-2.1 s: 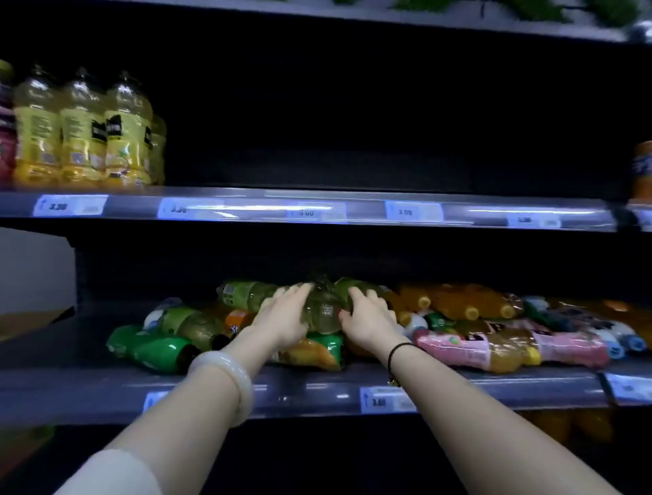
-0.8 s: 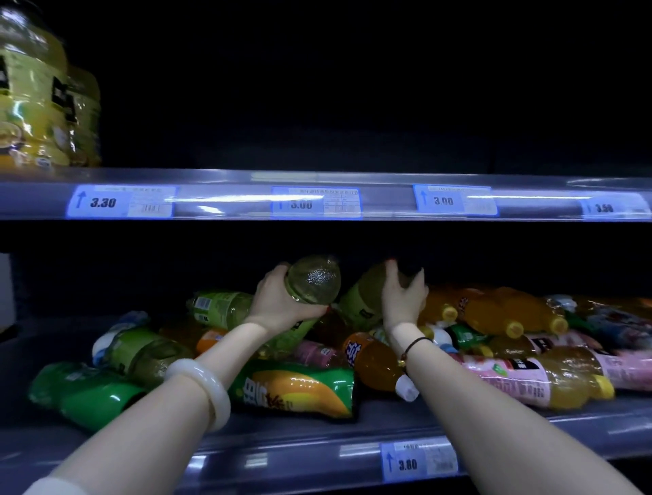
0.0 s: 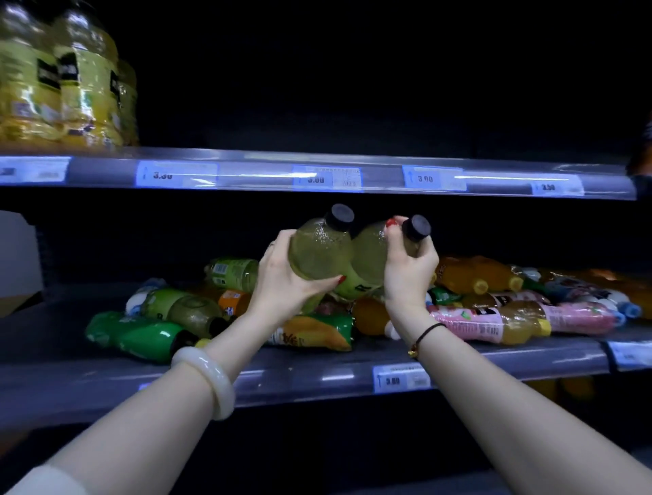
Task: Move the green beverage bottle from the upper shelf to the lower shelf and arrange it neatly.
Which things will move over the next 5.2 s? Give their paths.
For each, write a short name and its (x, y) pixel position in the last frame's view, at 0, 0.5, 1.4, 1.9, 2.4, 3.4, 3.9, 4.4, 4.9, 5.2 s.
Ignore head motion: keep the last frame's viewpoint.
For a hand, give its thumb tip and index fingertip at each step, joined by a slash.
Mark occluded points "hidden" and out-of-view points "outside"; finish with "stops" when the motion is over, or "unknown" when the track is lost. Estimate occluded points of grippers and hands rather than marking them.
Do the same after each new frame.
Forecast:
green juice bottle with black cap: (318, 255) outside outside outside outside hidden hidden hidden hidden hidden
green juice bottle with black cap: (375, 255) outside outside outside outside outside stops
green juice bottle with black cap: (234, 274) (234, 274) (234, 274) (234, 274) (234, 274) (234, 274) (234, 274) (234, 274) (244, 275) (253, 264)
left hand: (342, 277)/(311, 240) (328, 454)/(264, 378) outside outside outside (85, 478)/(95, 443) (170, 359)/(184, 322) (196, 295)/(203, 282) (244, 289)/(257, 261) (256, 288)/(257, 255)
right hand: (392, 224)/(395, 221) (370, 324)/(372, 331) outside outside outside (91, 471)/(100, 441) (177, 360)/(191, 342) (234, 288)/(239, 275) (276, 289)/(282, 270) (258, 246)/(261, 251)

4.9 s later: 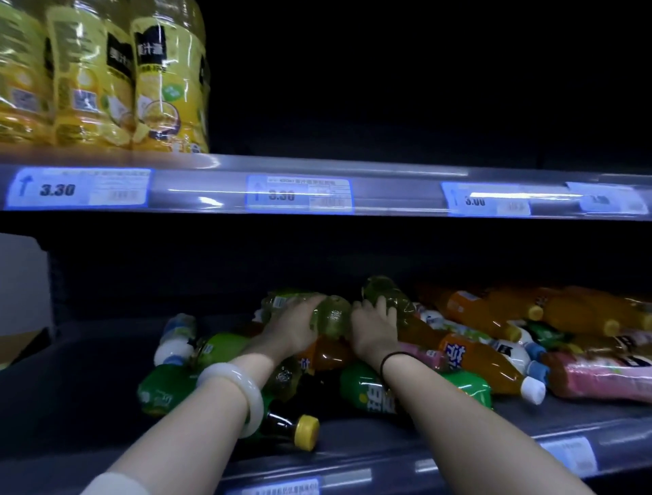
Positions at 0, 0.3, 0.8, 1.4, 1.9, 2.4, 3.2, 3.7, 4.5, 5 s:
green juice bottle with black cap: (314, 312) (327, 299) (315, 290) (312, 279) (323, 280) (357, 351) outside outside outside outside
green juice bottle with black cap: (387, 298) (387, 303) (388, 311) (386, 304) (385, 307) (466, 383) outside outside outside outside
left hand: (318, 330)/(328, 295) (331, 329)/(325, 287) (336, 311)/(311, 279) (334, 297)/(308, 267) (354, 299)/(309, 252) (410, 373)/(329, 290) outside outside outside outside
right hand: (354, 329)/(356, 305) (341, 279)/(341, 284) (363, 291)/(385, 295) (383, 285)/(376, 294) (384, 275)/(359, 293) (452, 382)/(421, 364) outside outside outside outside

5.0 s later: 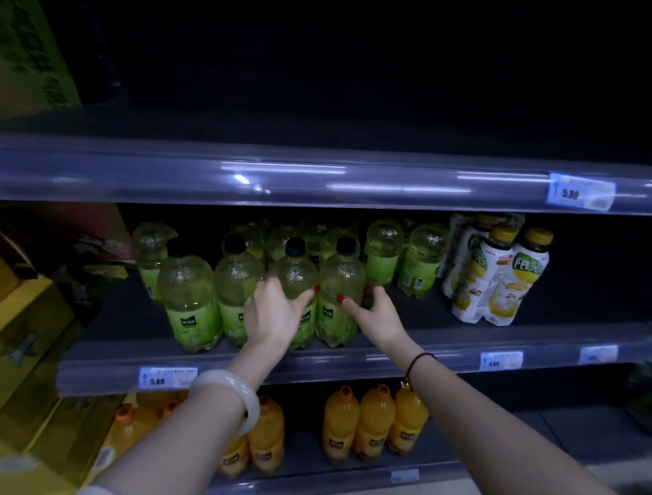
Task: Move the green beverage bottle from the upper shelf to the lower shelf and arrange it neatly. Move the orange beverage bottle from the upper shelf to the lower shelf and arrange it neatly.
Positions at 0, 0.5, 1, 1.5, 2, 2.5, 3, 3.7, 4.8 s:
green juice bottle with black cap: (296, 292) (284, 253) hidden hidden hidden hidden hidden hidden hidden
left hand: (312, 288)/(274, 279) (337, 257)/(330, 242) outside outside outside outside outside outside outside
right hand: (339, 299)/(356, 286) (361, 266)/(346, 240) outside outside outside outside outside outside outside

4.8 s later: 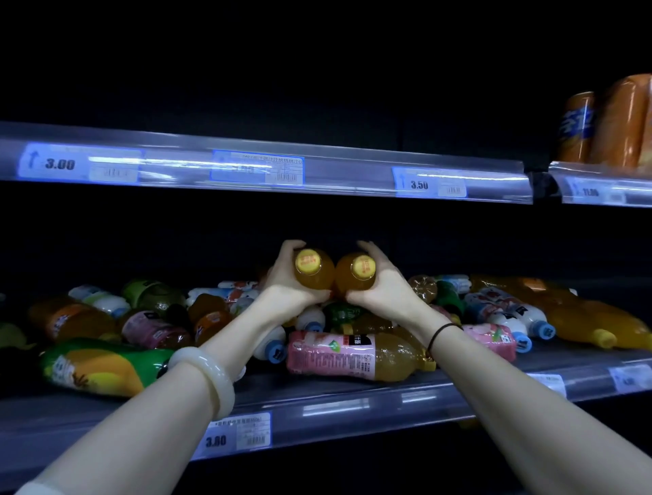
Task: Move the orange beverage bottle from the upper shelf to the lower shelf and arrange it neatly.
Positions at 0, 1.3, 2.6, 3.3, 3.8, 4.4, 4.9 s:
orange soda bottle with yellow cap: (312, 272) (496, 470) (535, 455) (554, 446) (505, 432) (496, 422) (505, 426)
orange soda bottle with yellow cap: (356, 274) outside (575, 446) (602, 446) (534, 427) (523, 422) (524, 420)
left hand: (331, 296)/(309, 247) outside/(608, 467) (579, 463)/(538, 421) (603, 440)/(543, 397) (524, 405)/(497, 393) (511, 395)/(481, 383) (522, 409)/(490, 390)
right hand: (342, 296)/(355, 242) outside (575, 442)/(573, 414) (607, 424)/(604, 400) (535, 398)/(530, 385) (528, 409)/(527, 383) (527, 416)/(525, 384)

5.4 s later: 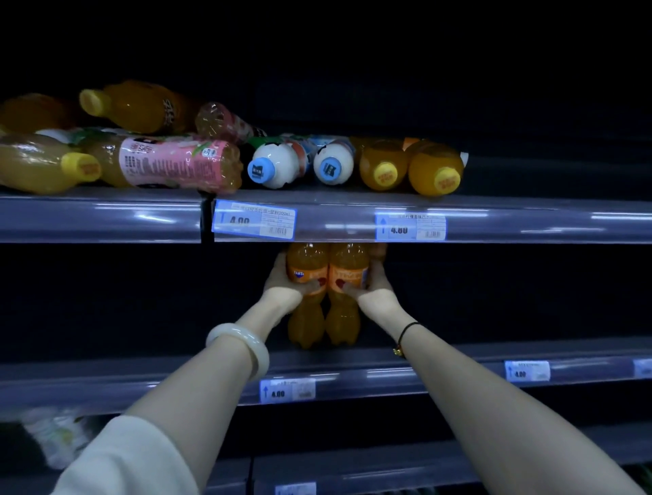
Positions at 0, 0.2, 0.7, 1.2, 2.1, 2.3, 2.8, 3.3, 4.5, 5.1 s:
orange soda bottle with yellow cap: (383, 163) (383, 163) (383, 163) (384, 156) (401, 110) (402, 104) (390, 106) (413, 13) (288, 300) (267, 299)
orange soda bottle with yellow cap: (434, 167) (434, 167) (434, 167) (432, 162) (463, 102) (466, 100) (456, 107) (523, 18) (394, 300) (417, 301)
left hand: (322, 283)/(296, 253) (322, 288)/(294, 256) (391, 216)/(383, 195) (398, 168)/(389, 151) (446, 54)/(379, 10) (442, 27)/(400, 7) (442, 97)/(392, 89) (490, 33)/(426, 6) (309, 333)/(283, 290) (294, 311)/(254, 287)
right hand: (341, 285)/(358, 260) (348, 286)/(361, 265) (422, 206)/(427, 195) (430, 178)/(453, 142) outside/(493, 2) outside (441, 97)/(470, 74) (499, 27)/outside (373, 318)/(402, 279) (396, 302)/(429, 291)

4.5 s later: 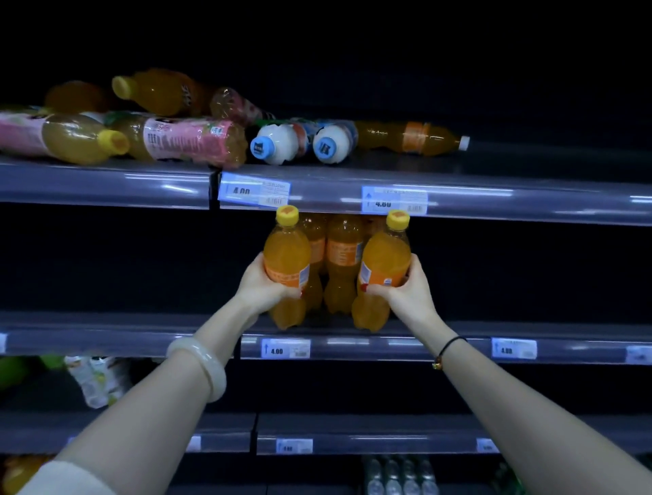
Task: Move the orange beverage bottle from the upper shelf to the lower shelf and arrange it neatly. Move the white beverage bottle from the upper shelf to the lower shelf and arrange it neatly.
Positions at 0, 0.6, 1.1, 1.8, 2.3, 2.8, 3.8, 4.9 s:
orange soda bottle with yellow cap: (287, 267) (270, 267) (269, 263) (278, 254) (275, 251) (275, 251) (275, 251) hidden
orange soda bottle with yellow cap: (383, 272) (407, 275) (384, 262) (385, 259) (383, 244) (383, 244) (383, 244) hidden
white drink bottle with blue cap: (278, 142) (278, 142) (278, 142) (278, 142) (278, 142) (296, 130) (317, 107) outside
white drink bottle with blue cap: (334, 141) (334, 141) (334, 141) (334, 141) (334, 141) (334, 145) (365, 122) outside
left hand: (302, 296)/(283, 258) (292, 277)/(258, 256) (286, 273)/(260, 247) (292, 264)/(264, 244) (334, 237)/(335, 234) (292, 140)/(289, 112) (335, 98)/(317, 83) outside
right hand: (360, 285)/(391, 252) (384, 273)/(419, 267) (368, 265)/(391, 243) (370, 258)/(395, 238) (342, 248)/(333, 236) (331, 150)/(329, 121) (342, 80)/(360, 85) outside

